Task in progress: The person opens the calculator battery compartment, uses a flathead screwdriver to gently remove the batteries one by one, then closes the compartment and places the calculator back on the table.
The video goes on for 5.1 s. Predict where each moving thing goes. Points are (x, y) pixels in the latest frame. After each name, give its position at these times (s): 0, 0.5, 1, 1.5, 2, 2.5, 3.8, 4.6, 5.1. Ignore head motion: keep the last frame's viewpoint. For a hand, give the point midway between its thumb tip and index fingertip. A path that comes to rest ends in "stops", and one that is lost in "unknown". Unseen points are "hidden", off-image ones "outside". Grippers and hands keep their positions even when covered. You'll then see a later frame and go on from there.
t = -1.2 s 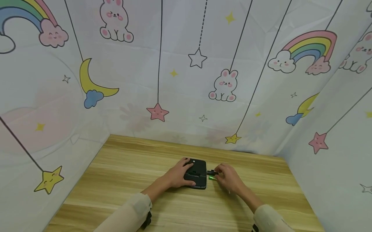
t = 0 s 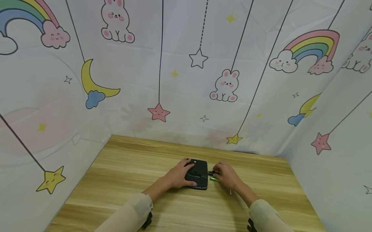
small black battery cover: (212, 173) (212, 173) (212, 173) (212, 173) (212, 172) (211, 170) (198, 172) stops
right hand: (209, 171) (209, 172) (209, 172) (209, 172) (209, 171) (205, 169) (193, 173) stops

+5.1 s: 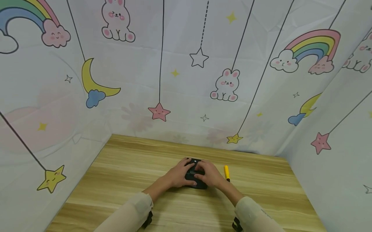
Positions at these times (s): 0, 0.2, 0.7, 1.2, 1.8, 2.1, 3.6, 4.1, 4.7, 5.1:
right hand: (191, 172) (191, 172) (191, 173) (191, 174) (191, 174) (192, 174) (197, 174) (199, 175) (202, 175) (202, 174)

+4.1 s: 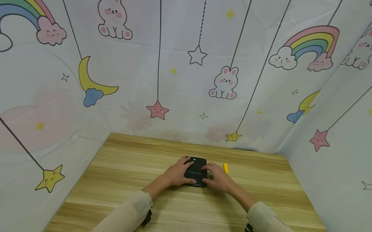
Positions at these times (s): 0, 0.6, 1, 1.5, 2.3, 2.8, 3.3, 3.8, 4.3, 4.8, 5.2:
left hand: (192, 170) (192, 170) (190, 169) (180, 169) (179, 170) (180, 171) (180, 171) (181, 169) (179, 168) (179, 165) (180, 162)
right hand: (198, 173) (201, 173) (201, 172) (202, 172) (202, 175) (203, 175) (203, 175) (203, 175) (202, 172) (204, 170) (204, 167)

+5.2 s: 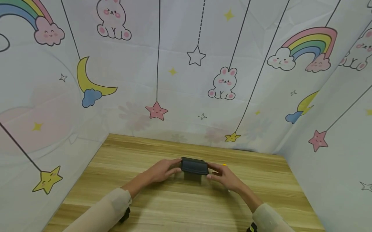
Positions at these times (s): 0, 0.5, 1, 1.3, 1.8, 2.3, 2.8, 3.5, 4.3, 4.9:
black calculator: (195, 166) (195, 163) (196, 157) (196, 156) (196, 155) (195, 153) (195, 153) (196, 151) (196, 153) (194, 156)
left hand: (179, 163) (179, 160) (180, 156) (180, 154) (180, 152) (179, 147) stops
right hand: (203, 168) (204, 164) (206, 159) (206, 158) (206, 155) (205, 154) (204, 154) (207, 151) (206, 150) (203, 151)

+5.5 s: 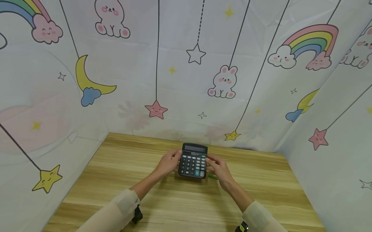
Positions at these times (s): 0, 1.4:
black calculator: (193, 161) (191, 168)
left hand: (179, 150) (178, 158)

